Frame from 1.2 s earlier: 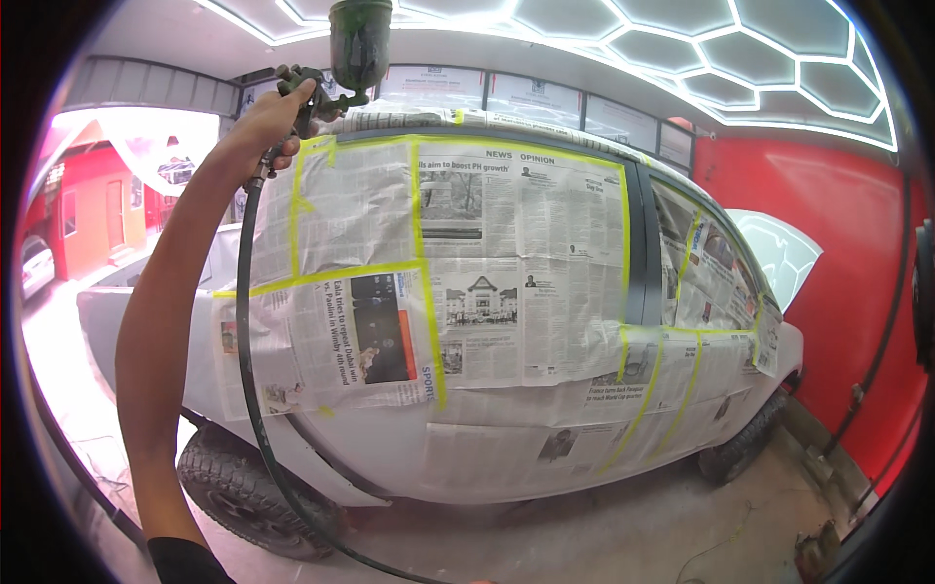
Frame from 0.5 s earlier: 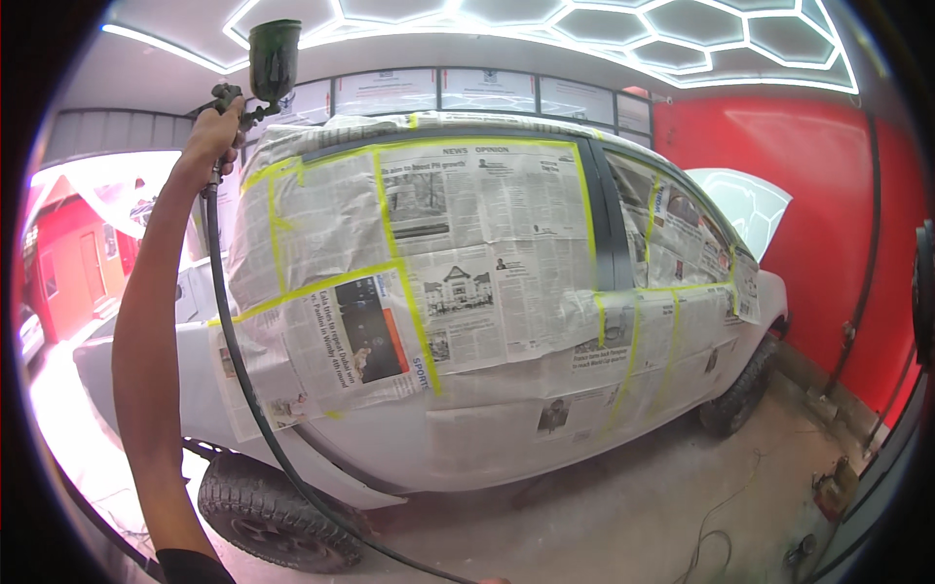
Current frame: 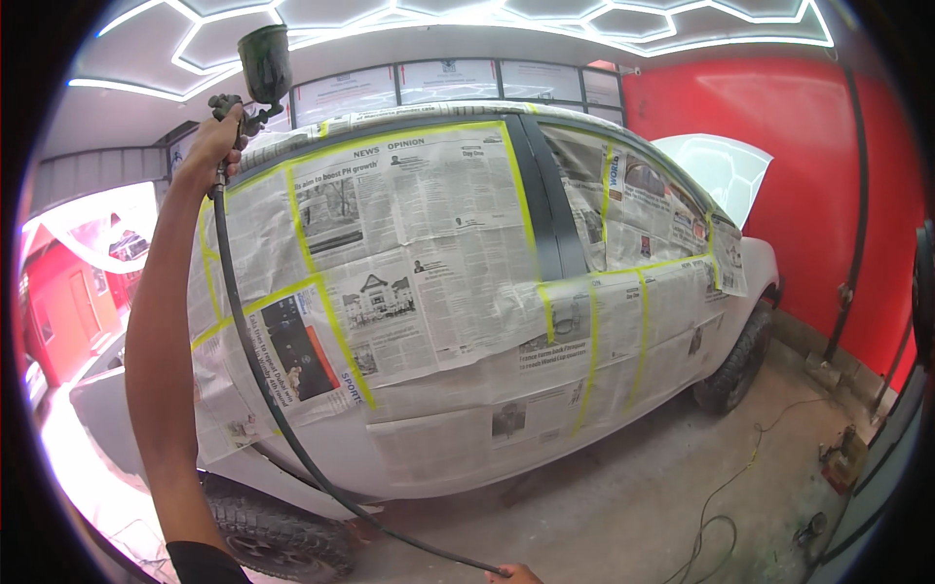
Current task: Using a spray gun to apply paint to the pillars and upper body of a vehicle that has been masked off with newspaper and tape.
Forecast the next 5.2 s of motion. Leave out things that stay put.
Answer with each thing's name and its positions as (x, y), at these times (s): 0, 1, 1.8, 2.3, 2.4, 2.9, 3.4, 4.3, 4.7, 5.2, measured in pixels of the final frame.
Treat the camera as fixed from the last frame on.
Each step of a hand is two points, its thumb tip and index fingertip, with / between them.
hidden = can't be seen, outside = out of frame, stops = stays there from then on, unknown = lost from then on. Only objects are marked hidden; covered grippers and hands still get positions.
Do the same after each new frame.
left hand: (239, 100)/(239, 125) (471, 34)/(468, 57) (502, 38)/(499, 62) (493, 47)/(489, 71) (488, 53)/(485, 78) (477, 65)/(473, 96) (492, 96)/(494, 128) (497, 122)/(491, 151) (488, 104)/(484, 134) (487, 107)/(487, 140)
right hand: (488, 579)/(489, 577) (548, 534)/(549, 538) (560, 524)/(562, 530) (558, 536)/(558, 534) (558, 538)/(556, 534) (552, 547)/(553, 546) (558, 556)/(558, 552) (562, 548)/(564, 547) (559, 544)/(562, 544) (560, 539)/(562, 540)

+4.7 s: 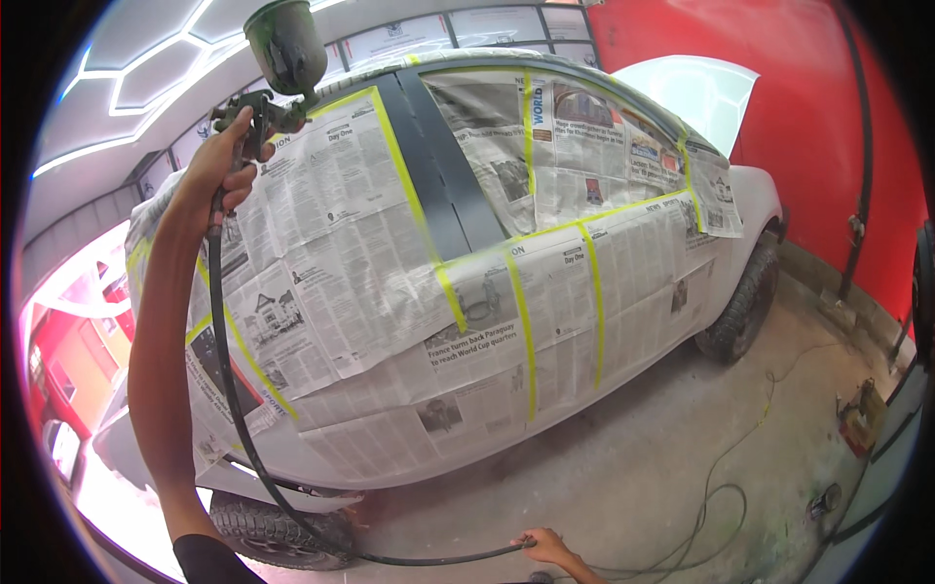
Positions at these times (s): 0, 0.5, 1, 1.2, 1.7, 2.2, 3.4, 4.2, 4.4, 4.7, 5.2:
left hand: (251, 107)/(269, 136) (248, 112)/(268, 144) (261, 68)/(275, 94) (276, 69)/(293, 96) (279, 54)/(296, 81) (283, 56)/(298, 81) (261, 84)/(278, 110) (232, 126)/(256, 154) (236, 144)/(257, 173) (216, 165)/(245, 186) (181, 166)/(208, 182)

